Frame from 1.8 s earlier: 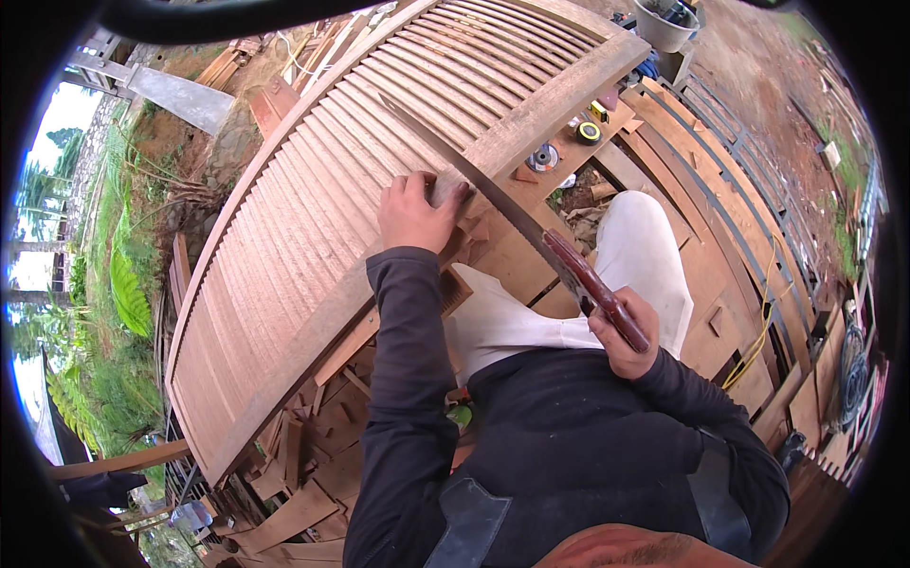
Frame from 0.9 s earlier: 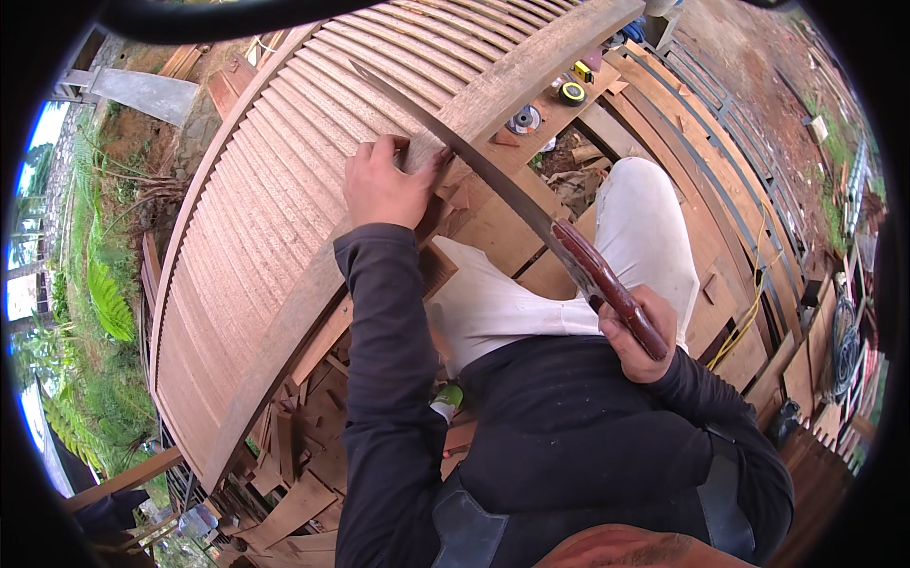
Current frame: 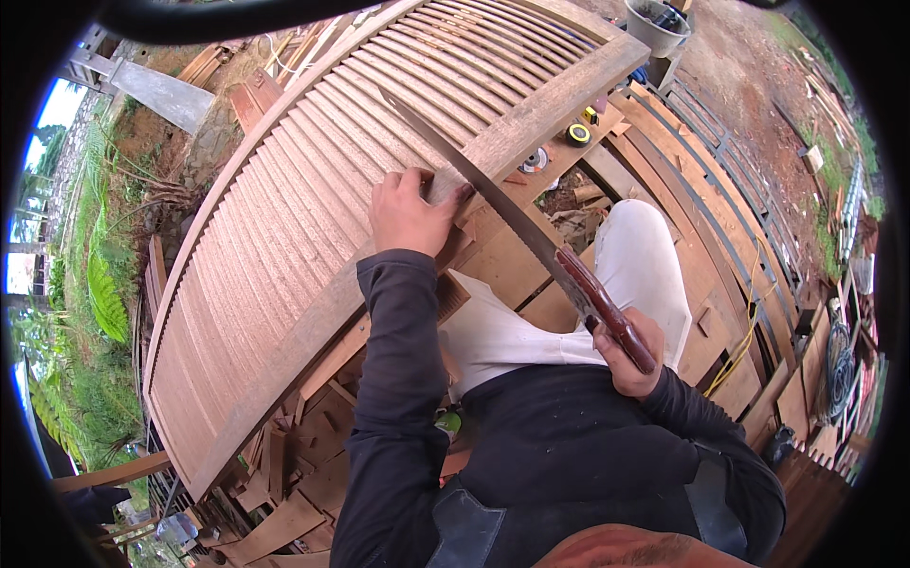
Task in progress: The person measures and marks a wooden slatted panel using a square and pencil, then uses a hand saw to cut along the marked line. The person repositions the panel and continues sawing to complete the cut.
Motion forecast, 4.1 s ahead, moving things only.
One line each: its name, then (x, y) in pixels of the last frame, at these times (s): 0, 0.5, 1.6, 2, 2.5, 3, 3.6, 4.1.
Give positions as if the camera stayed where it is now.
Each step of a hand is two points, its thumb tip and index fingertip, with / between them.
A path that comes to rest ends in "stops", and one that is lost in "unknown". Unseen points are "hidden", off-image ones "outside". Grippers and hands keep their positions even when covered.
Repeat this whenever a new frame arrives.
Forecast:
left hand: (458, 188)/(425, 180) (450, 187)/(428, 180) (457, 190)/(427, 183) (456, 188)/(427, 184) (456, 189)/(427, 186) (444, 178)/(427, 186) (441, 167)/(421, 183) (443, 167)/(419, 183)
right hand: (599, 342)/(607, 339) (611, 341)/(614, 340) (620, 354)/(624, 351) (619, 351)/(623, 348) (626, 348)/(629, 346) (621, 345)/(628, 344) (628, 351)/(639, 349) (623, 346)/(631, 343)

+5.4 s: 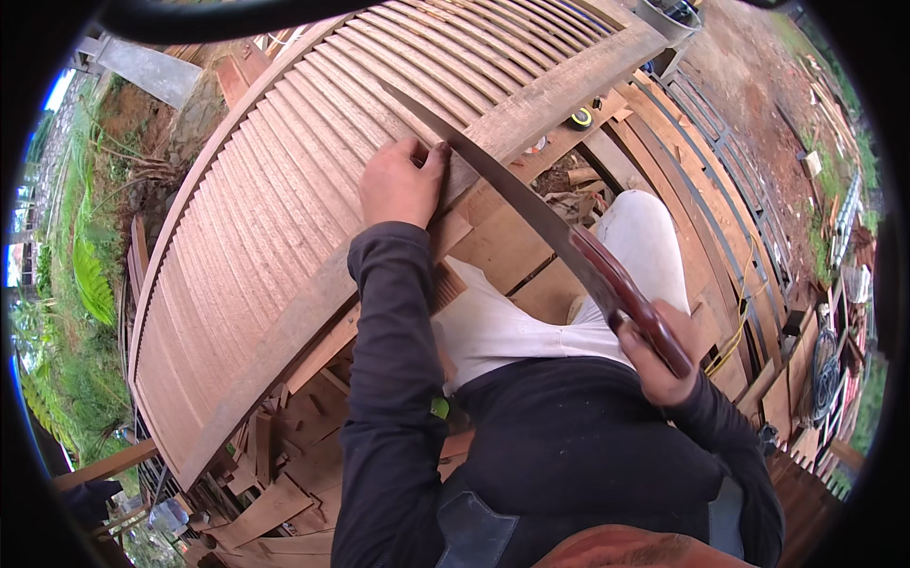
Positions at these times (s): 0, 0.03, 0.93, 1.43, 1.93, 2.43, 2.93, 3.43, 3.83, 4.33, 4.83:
hand saw with reddish-brown wooden handle: (546, 223) (537, 213) (547, 225) (555, 232) (522, 195) (536, 220) (546, 238) (524, 209) (518, 205) (523, 214) (541, 251)
left hand: (441, 146)/(415, 162) (441, 144)/(415, 161) (429, 146)/(414, 159) (435, 144)/(414, 156) (433, 143)/(416, 158) (432, 145)/(412, 156) (430, 147)/(413, 160) (431, 146)/(414, 158) (429, 143)/(409, 152) (426, 145)/(408, 158) (422, 147)/(405, 158)
right hand: (626, 340)/(634, 337) (618, 330)/(627, 326) (625, 347)/(630, 343) (627, 351)/(633, 350) (599, 312)/(602, 309) (609, 344)/(613, 340) (619, 367)/(626, 366) (594, 333)/(603, 329) (587, 326)/(595, 325) (593, 337)/(601, 335) (599, 357)/(608, 357)

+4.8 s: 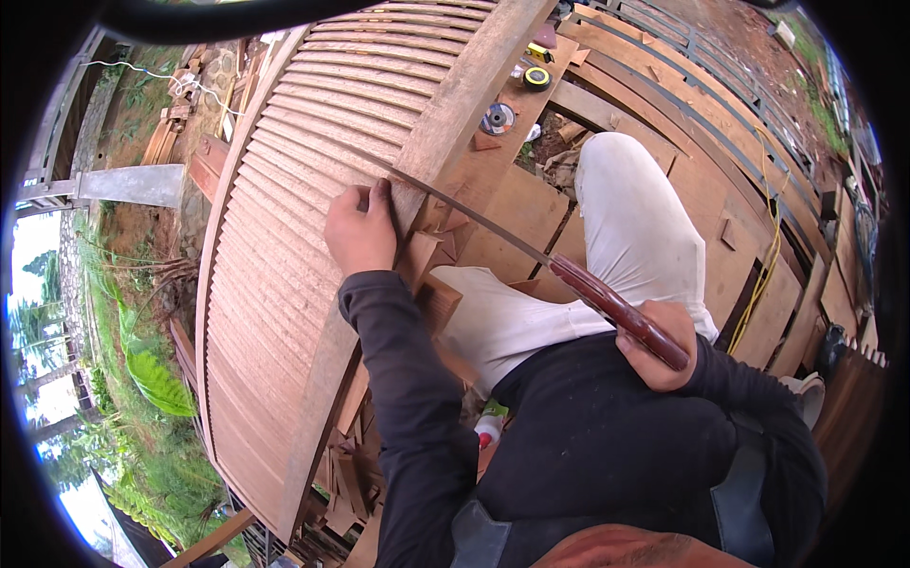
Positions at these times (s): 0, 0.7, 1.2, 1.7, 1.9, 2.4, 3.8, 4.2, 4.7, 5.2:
hand saw with reddish-brown wooden handle: (518, 243) (505, 235) (515, 242) (477, 214) (498, 233) (511, 232) (510, 201) (562, 69) (494, 162) (528, 211)
left hand: (380, 182)/(372, 196) (377, 184)/(369, 200) (379, 182)/(372, 196) (381, 179)/(373, 194) (377, 185)/(370, 199) (381, 180)/(372, 193) (373, 186)/(370, 195) (414, 231)/(369, 208) (428, 229)/(376, 203) (425, 216)/(375, 201)
right hand: (611, 333)/(621, 331) (606, 327)/(616, 325) (619, 343)/(629, 338) (581, 308)/(589, 304) (612, 334)/(620, 333) (611, 328)/(617, 326) (627, 328)/(639, 328) (654, 223)/(659, 218) (634, 279)/(642, 274) (655, 314)/(659, 309)

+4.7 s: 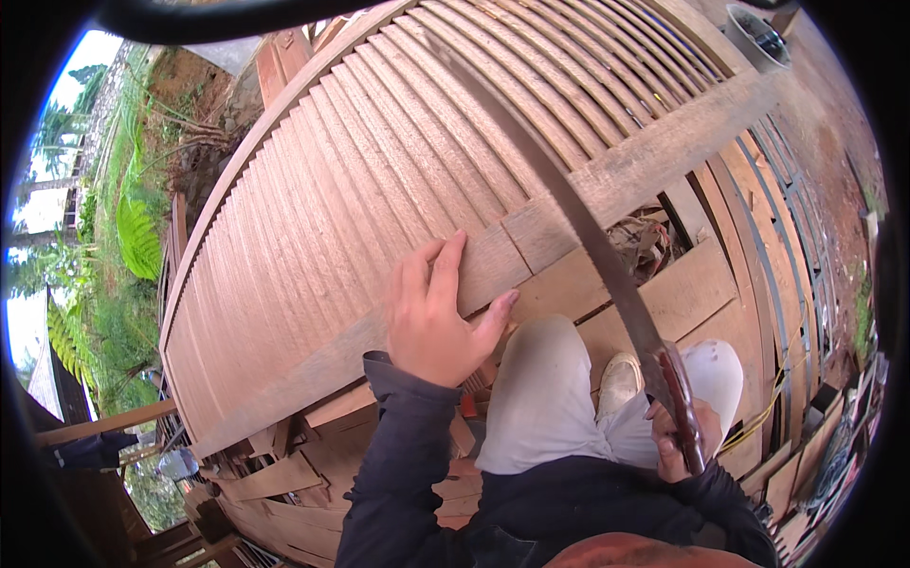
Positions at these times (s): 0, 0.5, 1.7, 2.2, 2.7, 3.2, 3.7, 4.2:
hand saw with reddish-brown wooden handle: (597, 248) (608, 334) (595, 330) (602, 341) (598, 332) (602, 345) (592, 333) (585, 333)
right hand: (656, 444)/(663, 437) (653, 481)/(657, 475) (642, 468)/(645, 465) (651, 480)/(653, 477) (650, 467)/(653, 465) (647, 480)/(652, 478) (643, 471)/(648, 470) (630, 476)/(641, 474)

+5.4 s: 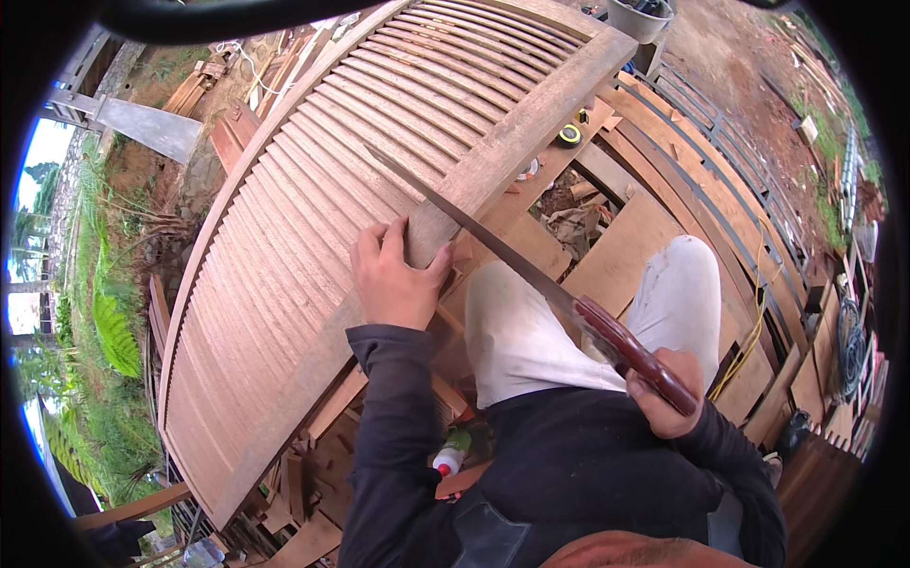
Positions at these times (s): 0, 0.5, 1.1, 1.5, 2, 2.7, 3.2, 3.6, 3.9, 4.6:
hand saw with reddish-brown wooden handle: (537, 278) (523, 272) (527, 275) (539, 295) (523, 281) (536, 282) (534, 273) (508, 258) (483, 237) (531, 284)
right hand: (632, 391)/(640, 386) (620, 386)/(633, 384) (624, 381)/(634, 380) (631, 401)/(642, 398) (608, 387)/(616, 381) (617, 386)/(623, 385) (624, 378)/(627, 377) (594, 377)/(601, 370) (570, 354)/(579, 352) (621, 398)/(627, 395)

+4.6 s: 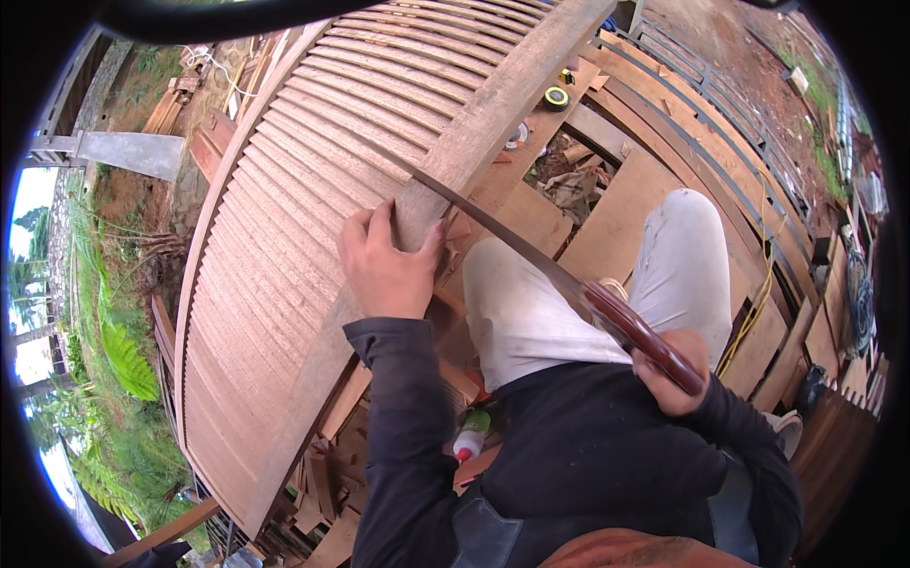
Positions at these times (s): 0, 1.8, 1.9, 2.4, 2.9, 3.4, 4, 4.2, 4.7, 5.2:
hand saw with reddish-brown wooden handle: (535, 256) (552, 286) (546, 283) (532, 264) (492, 225) (474, 211) (540, 279) (512, 250) (474, 211) (475, 217)
right hand: (640, 370)/(645, 366) (638, 376)/(643, 374) (640, 376)/(644, 373) (625, 362)/(626, 356) (592, 335)/(597, 332) (589, 331)/(588, 327) (629, 376)/(633, 374) (602, 345)/(602, 342) (578, 327)/(580, 319) (573, 328)/(577, 323)

